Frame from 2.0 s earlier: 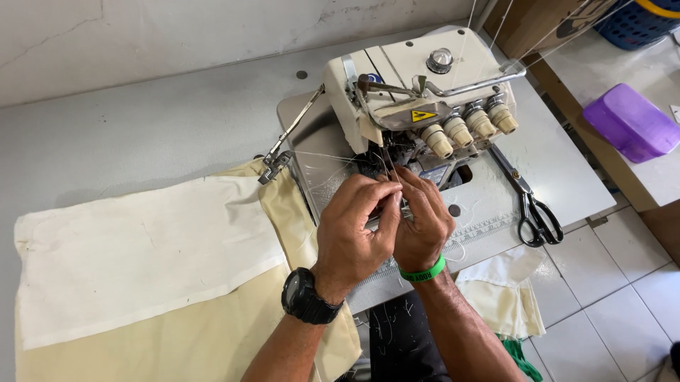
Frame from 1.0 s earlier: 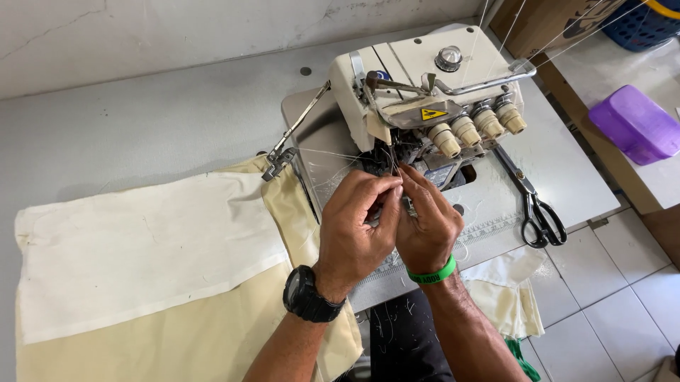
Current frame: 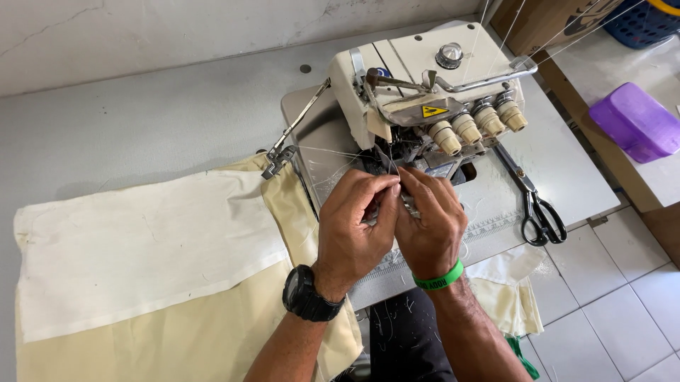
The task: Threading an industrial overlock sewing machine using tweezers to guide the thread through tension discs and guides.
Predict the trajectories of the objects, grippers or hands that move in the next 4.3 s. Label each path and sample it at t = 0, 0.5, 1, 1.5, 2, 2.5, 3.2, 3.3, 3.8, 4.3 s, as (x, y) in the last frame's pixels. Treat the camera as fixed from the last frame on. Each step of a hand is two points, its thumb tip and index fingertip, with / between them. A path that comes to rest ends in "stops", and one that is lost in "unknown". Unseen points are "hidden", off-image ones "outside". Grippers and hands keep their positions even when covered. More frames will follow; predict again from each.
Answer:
metal tweezers: (391, 166) (399, 166) (420, 188) (379, 212) (369, 201) (374, 178) hidden hidden hidden hidden
white sewing thread: (391, 164) (399, 165) (393, 166) (378, 170) (387, 168) (389, 168) (382, 170) stops
left hand: (397, 184)/(400, 177) (402, 185)/(405, 174) (377, 181)/(384, 172) (367, 192)/(369, 186) (375, 183)/(374, 177) (381, 182)/(382, 178) (370, 185)/(372, 180) stops
right hand: (396, 181)/(395, 170) (404, 180)/(402, 174) (419, 199)/(425, 197) (378, 214)/(384, 207) (369, 198)/(373, 195) (355, 189)/(350, 191) (357, 177)/(351, 168) (354, 177)/(350, 167) stops

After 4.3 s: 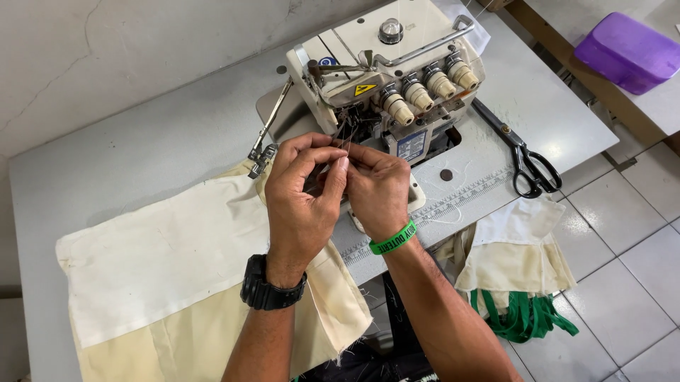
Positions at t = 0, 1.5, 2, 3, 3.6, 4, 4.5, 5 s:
metal tweezers: hidden (342, 142) (346, 140) (378, 155) (394, 172) (402, 181) (427, 190) (482, 170)
left hand: (341, 157)/(342, 155) (349, 156)/(350, 150) (349, 157)/(350, 151) (352, 160)/(354, 156) (355, 164)/(364, 159) (363, 163)/(367, 163) (349, 173)/(356, 171) (349, 184)/(354, 188)
right hand: (329, 158)/(327, 146) (342, 156)/(339, 144) (347, 158)/(347, 139) (363, 156)/(364, 139) (386, 175)/(384, 157) (398, 191)/(399, 170) (423, 200)/(418, 177) (438, 168)/(439, 161)

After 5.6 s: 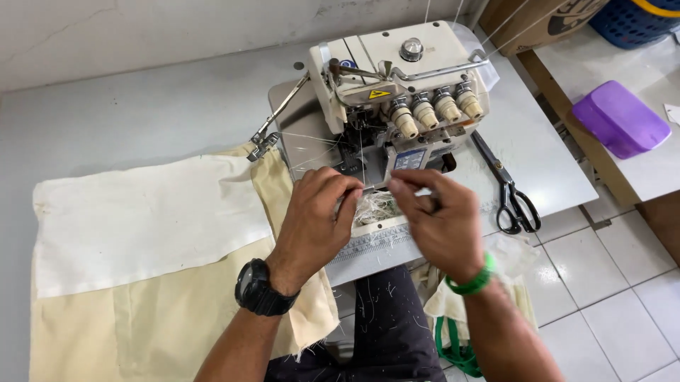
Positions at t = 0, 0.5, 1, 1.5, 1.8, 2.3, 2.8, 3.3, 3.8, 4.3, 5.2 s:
metal tweezers: (430, 202) (416, 186) (419, 186) (419, 184) (416, 183) (419, 186) (418, 187) (418, 190) (414, 193) (381, 189) (395, 184)
white sewing thread: (362, 166) (376, 157) (375, 159) (375, 158) (373, 157) (375, 159) (375, 162) (374, 161) (373, 163) (345, 162) (347, 145)
left hand: (358, 192)/(362, 189) (339, 146)/(358, 126) (341, 131)/(342, 140) (302, 152)/(318, 159) (321, 159)/(311, 154) (358, 152)/(341, 136) (331, 155)/(330, 145) (292, 166)/(285, 164) (236, 179)/(219, 179) (289, 166)/(283, 159) (348, 150)/(343, 161)
right hand: (394, 185)/(393, 176) (380, 179)/(380, 180) (385, 180)/(384, 181) (383, 180)/(383, 181) (383, 181)/(382, 180) (385, 184)/(384, 184) (383, 186)/(384, 185) (385, 188)/(385, 187) (384, 188)/(384, 188) (345, 186)/(346, 181) (360, 182)/(359, 170)

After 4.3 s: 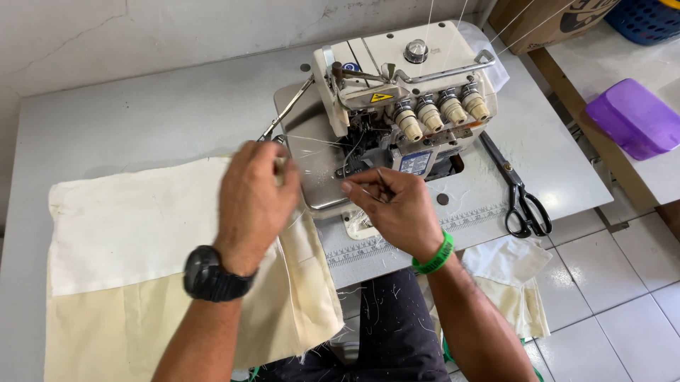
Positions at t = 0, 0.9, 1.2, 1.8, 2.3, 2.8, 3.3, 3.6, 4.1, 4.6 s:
metal tweezers: (382, 191) (398, 187) (380, 183) (364, 196) (366, 197) (439, 139) (504, 88) (501, 93) (503, 97) (505, 101)
white sewing thread: (346, 164) (349, 146) (340, 137) (335, 139) (336, 146) (335, 144) (339, 148) (346, 151) stops
left hand: (290, 168)/(284, 161) (349, 152)/(345, 163) (330, 147)/(333, 161) (330, 146)/(329, 161) (341, 158)/(337, 171) (332, 158)/(329, 173) (339, 164)/(336, 173) (347, 161)/(345, 169) stops
right hand: (346, 188)/(348, 184) (361, 184)/(361, 172) (362, 169)/(356, 143) (344, 194)/(345, 143) (348, 211)/(342, 137) (559, 106)/(554, 118) (490, 92)/(487, 101) (487, 85)/(479, 105) (475, 95)/(479, 119) (478, 124)/(469, 104)

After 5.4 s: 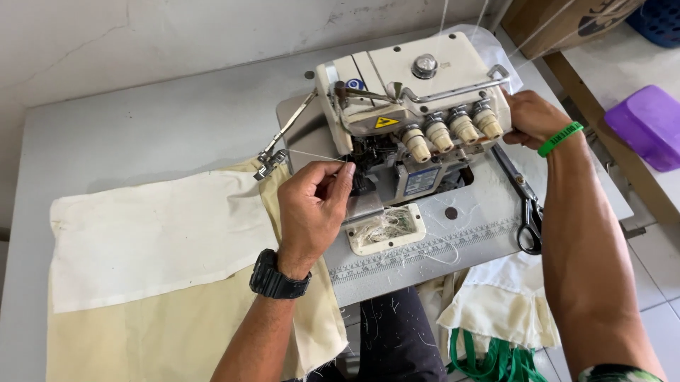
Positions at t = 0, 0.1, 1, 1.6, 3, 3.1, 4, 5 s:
metal tweezers: (514, 92) (513, 90) (520, 94) hidden (484, 198) stops
black-handled scissors: (526, 196) (526, 196) (526, 196) (526, 196) (518, 188) (520, 190) (463, 241) (493, 260)
white sewing thread: (350, 160) (349, 159) (339, 161) (355, 176) (357, 188) (359, 183) (358, 184) (370, 199)
left hand: (353, 171)/(351, 172) (352, 169)/(351, 172) (328, 160)/(327, 177) (348, 207)/(348, 213) (353, 212)/(351, 208) (355, 209)/(352, 211) (365, 197)/(362, 195) (373, 236)/(368, 239)
right hand: (493, 106)/(499, 121) (494, 87)/(515, 116) (505, 134)/(482, 106) (490, 224)/(495, 197) (502, 179)/(511, 165) (510, 175)/(514, 175) (396, 226)/(407, 215) (450, 231)/(443, 220)

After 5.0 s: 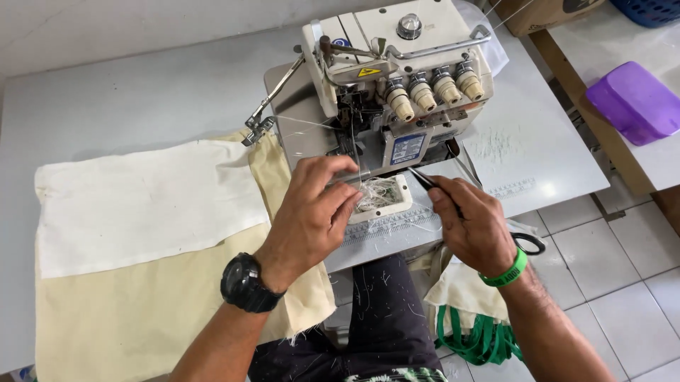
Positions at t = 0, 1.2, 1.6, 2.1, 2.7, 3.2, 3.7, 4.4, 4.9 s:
metal tweezers: (467, 168) (482, 166) (370, 181) (361, 183) (248, 214) (297, 174) (343, 136) stops
black-handled scissors: (473, 212) (545, 161) stops
white sewing thread: (356, 157) (343, 143) (352, 142) (347, 140) (356, 130) (362, 121) (360, 126) (361, 129) (357, 131)
left hand: (359, 193)/(354, 197) (349, 171)/(353, 175) (370, 174)/(373, 171) (360, 181)/(362, 187) (260, 207)/(205, 119) (314, 176)/(305, 142) (337, 148)/(333, 131) (332, 146)/(335, 135) (330, 147)/(335, 137)
right hand: (434, 192)/(427, 182) (483, 185)/(488, 182) (365, 204)/(374, 196) (365, 181)/(337, 164) (362, 143)/(361, 138) (361, 135)/(359, 128) (367, 136)/(365, 136) (366, 138)/(363, 141) (360, 140)/(358, 143)

